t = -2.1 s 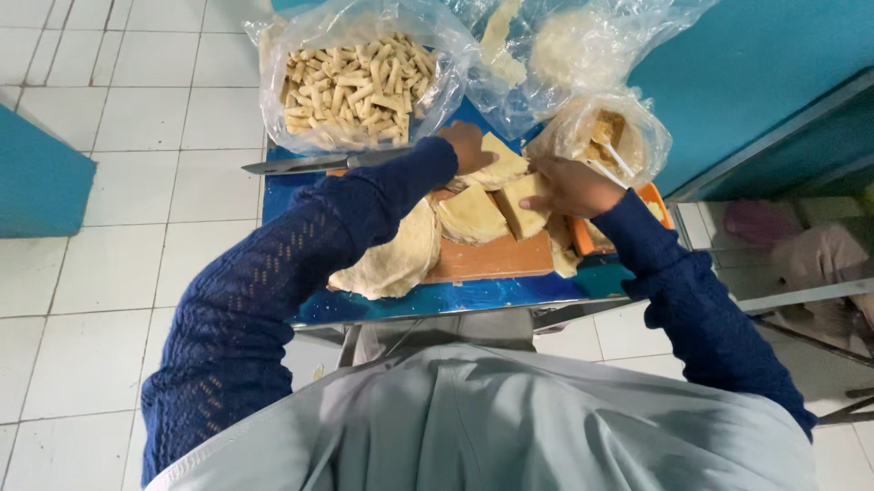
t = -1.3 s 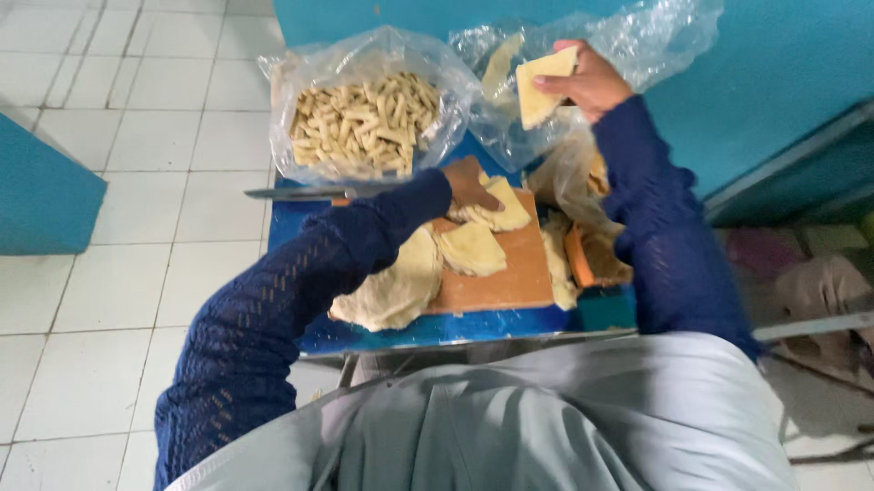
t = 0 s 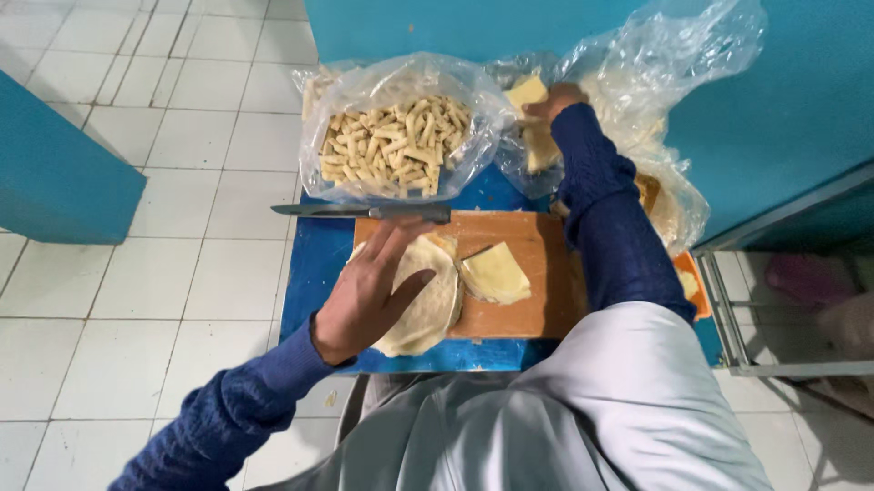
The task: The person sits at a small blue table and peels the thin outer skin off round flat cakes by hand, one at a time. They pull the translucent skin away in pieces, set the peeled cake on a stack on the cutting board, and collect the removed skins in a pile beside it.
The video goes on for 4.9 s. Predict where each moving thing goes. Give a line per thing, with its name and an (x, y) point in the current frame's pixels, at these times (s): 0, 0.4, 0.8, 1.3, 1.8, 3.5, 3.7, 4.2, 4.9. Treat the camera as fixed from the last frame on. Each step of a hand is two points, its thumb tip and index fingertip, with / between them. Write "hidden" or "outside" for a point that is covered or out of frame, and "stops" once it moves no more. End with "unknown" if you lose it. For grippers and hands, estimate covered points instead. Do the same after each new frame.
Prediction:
quarter-cut stack of pale wrappers: (496, 274) (492, 273) (493, 280) (520, 107) (546, 115) hidden hidden hidden hidden
clear plastic sheet: (669, 65) (669, 65) (669, 65) (669, 65) hidden (519, 107) (535, 152) stops
stack of pale round wrappers: (410, 292) (410, 292) (410, 292) (410, 292) (410, 292) (392, 292) (368, 324) (379, 341) (486, 303)
stack of browned round wrappers: hidden hidden hidden hidden hidden hidden hidden (399, 303) (356, 304)
left hand: (432, 279)/(430, 227) (426, 330)/(425, 267) (428, 326)/(426, 264) (425, 324)/(423, 261) (425, 324)/(423, 262) (350, 285)/(338, 252) (356, 284)/(343, 251) (407, 305)/(352, 246) (345, 298)/(330, 262)
right hand: (491, 104)/(530, 82) (489, 275)/(492, 242) (490, 278)/(494, 245) (489, 85)/(514, 50) unknown

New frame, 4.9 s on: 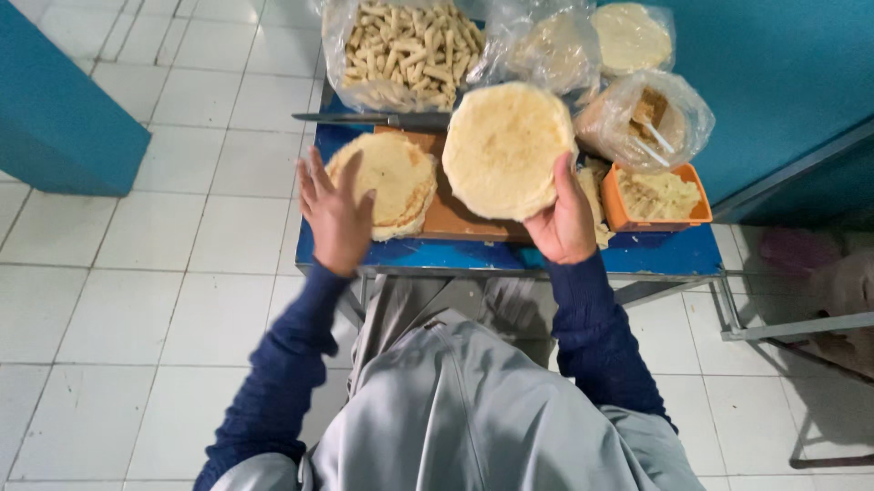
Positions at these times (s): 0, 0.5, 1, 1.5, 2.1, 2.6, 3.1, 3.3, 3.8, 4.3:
stack of pale round wrappers: (509, 151) (504, 192) (505, 204) (504, 208) (529, 203) (533, 213) (535, 206) (530, 203) stops
left hand: (364, 192)/(352, 149) (473, 218)/(478, 189) (471, 226)/(477, 201) (484, 226)/(485, 195) (475, 221)/(490, 191) (476, 231)/(486, 193) (489, 218)/(500, 198) (496, 226)/(502, 204) (511, 237)/(504, 206) (527, 247)/(506, 208)
right hand: (571, 154)/(539, 129) (492, 249)/(515, 198) (506, 235)/(512, 230) (534, 216)/(532, 219) (518, 268)/(528, 254) (560, 224)/(591, 179) (513, 260)/(531, 240) (509, 258)/(531, 232) (534, 236)/(530, 236) (530, 235)/(528, 237)

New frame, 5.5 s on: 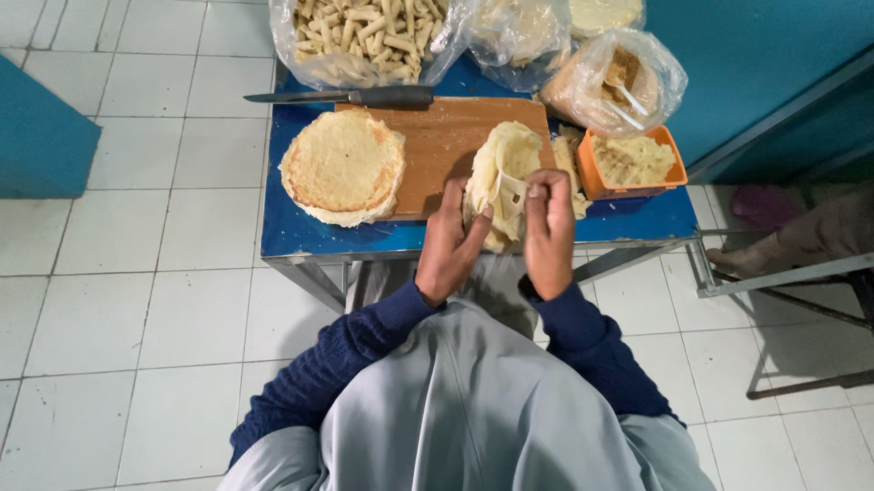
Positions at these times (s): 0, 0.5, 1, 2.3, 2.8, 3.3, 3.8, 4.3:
stack of pale round wrappers: (503, 180) (503, 180) (499, 197) (475, 201) (466, 199) (459, 198) (436, 187) (395, 172)
thin torn wrapper sheet: hidden hidden hidden hidden hidden (514, 201) (499, 211) (574, 171)
left hand: (487, 209)/(477, 185) (478, 208)/(475, 186) (485, 192)/(478, 171) (468, 191)/(460, 172) (447, 187)/(445, 185) (426, 178)/(431, 172) (387, 166)/(408, 160) (329, 175)/(341, 146)
right hand: (535, 184)/(528, 186) (533, 191)/(528, 165) (524, 207)/(511, 190) (510, 188)/(508, 182) (498, 190)/(507, 180) (518, 182)/(516, 179) (534, 204)/(513, 189) (628, 162)/(608, 145)

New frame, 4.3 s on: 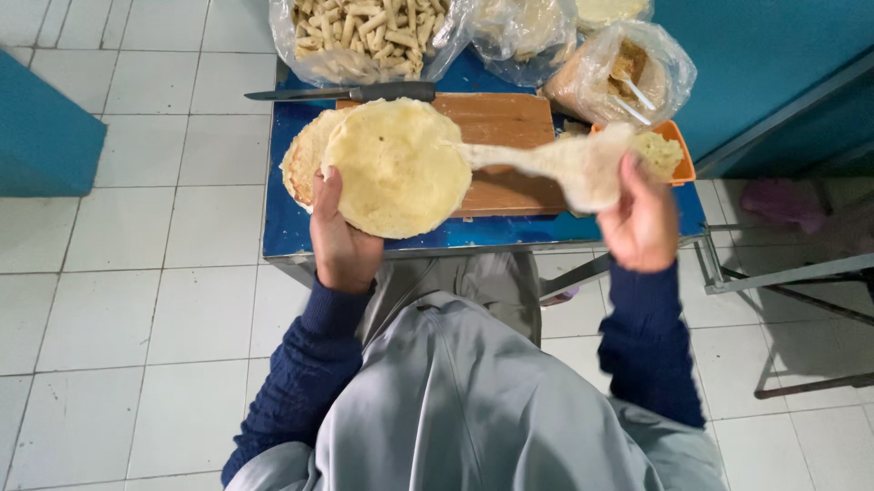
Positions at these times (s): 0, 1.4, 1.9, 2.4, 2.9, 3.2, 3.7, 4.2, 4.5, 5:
stack of pale round wrappers: (397, 168) (410, 185) (425, 195) (412, 198) (414, 204) (406, 209) (399, 214) (412, 207) (417, 193) (426, 197)
thin torn wrapper sheet: (580, 165) (502, 161) (502, 161) (502, 161) (502, 161) (502, 161) hidden hidden hidden hidden
thin round wrapper sheet: hidden hidden hidden (455, 216) (463, 221) (508, 223) (495, 151) (493, 159) stops
left hand: (331, 172)/(343, 142) (421, 238)/(397, 186) (422, 239)/(406, 176) (410, 225)/(406, 192) (378, 213)/(399, 185) (356, 201)/(391, 177) (327, 207)/(370, 179) (345, 211)/(387, 179) (380, 199)/(423, 176) (408, 215)/(410, 176)
right hand: (636, 156)/(616, 138) (419, 208)/(435, 188) (443, 213)/(446, 203) (480, 204)/(467, 194) (494, 211)/(479, 197) (557, 227)/(540, 213) (496, 193)/(482, 160) (490, 191)/(478, 164) (417, 243)/(432, 218) (438, 225)/(444, 219)

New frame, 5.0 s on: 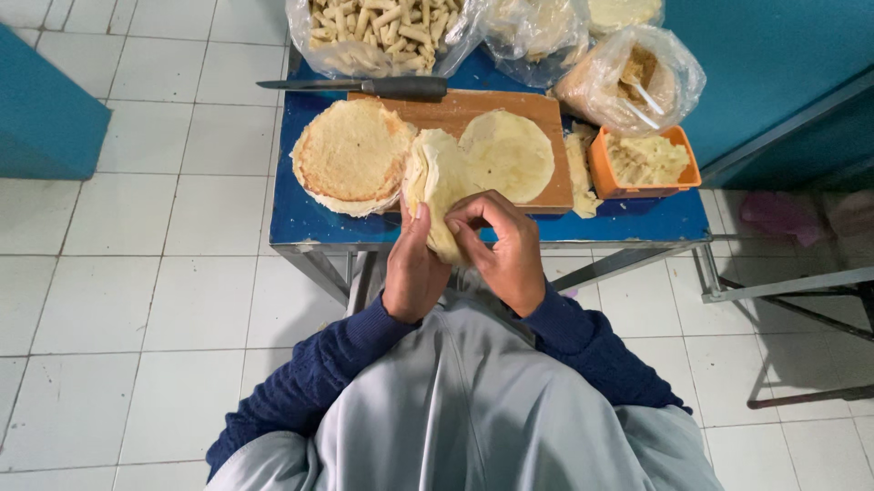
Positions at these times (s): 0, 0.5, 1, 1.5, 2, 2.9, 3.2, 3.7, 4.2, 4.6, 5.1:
stack of pale round wrappers: (437, 191) (435, 190) (435, 193) (437, 200) (437, 209) (511, 251) (521, 244) (509, 245) (467, 163) (431, 160) (426, 168)
left hand: (418, 208)/(421, 170) (418, 201)/(423, 165) (422, 204)/(430, 170) (428, 221)/(433, 182) (419, 215)/(419, 201) (484, 224)/(503, 221) (476, 229)/(496, 213) (483, 231)/(484, 237) (437, 181)/(434, 173) (425, 202)/(421, 191) (426, 206)/(417, 217)
right hand: (449, 220)/(455, 213) (450, 229)/(456, 218) (458, 230)/(459, 227) (465, 226)/(461, 201) (456, 210)/(458, 182) (517, 238)/(542, 189) (555, 217)/(559, 200) (510, 220)/(525, 212) (476, 155)/(513, 117) (435, 200)/(448, 186) (435, 214)/(447, 201)

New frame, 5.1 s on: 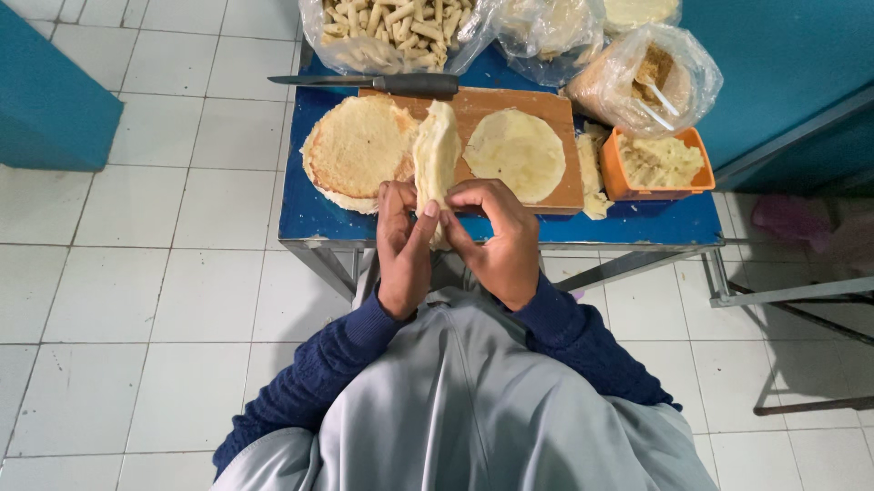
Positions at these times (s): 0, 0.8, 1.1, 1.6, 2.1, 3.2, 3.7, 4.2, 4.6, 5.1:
stack of pale round wrappers: (436, 166) (442, 177) (443, 178) (440, 179) (436, 180) (436, 196) (429, 196) (444, 200) stops
left hand: (435, 204)/(426, 215) (439, 217)/(433, 214) (443, 217)/(433, 217) (448, 220)/(432, 212) (417, 204)/(416, 183) (440, 204)/(430, 196) (413, 190)/(402, 170) (430, 204)/(423, 178) (443, 214)/(416, 187) (427, 208)/(413, 186)
right hand: (444, 213)/(457, 200) (453, 208)/(459, 206) (456, 209)/(458, 209) (454, 213)/(453, 216) (481, 180)/(472, 180) (428, 226)/(449, 204) (464, 206)/(465, 195) (457, 189)/(470, 172) (475, 188)/(466, 202) (481, 188)/(478, 192)

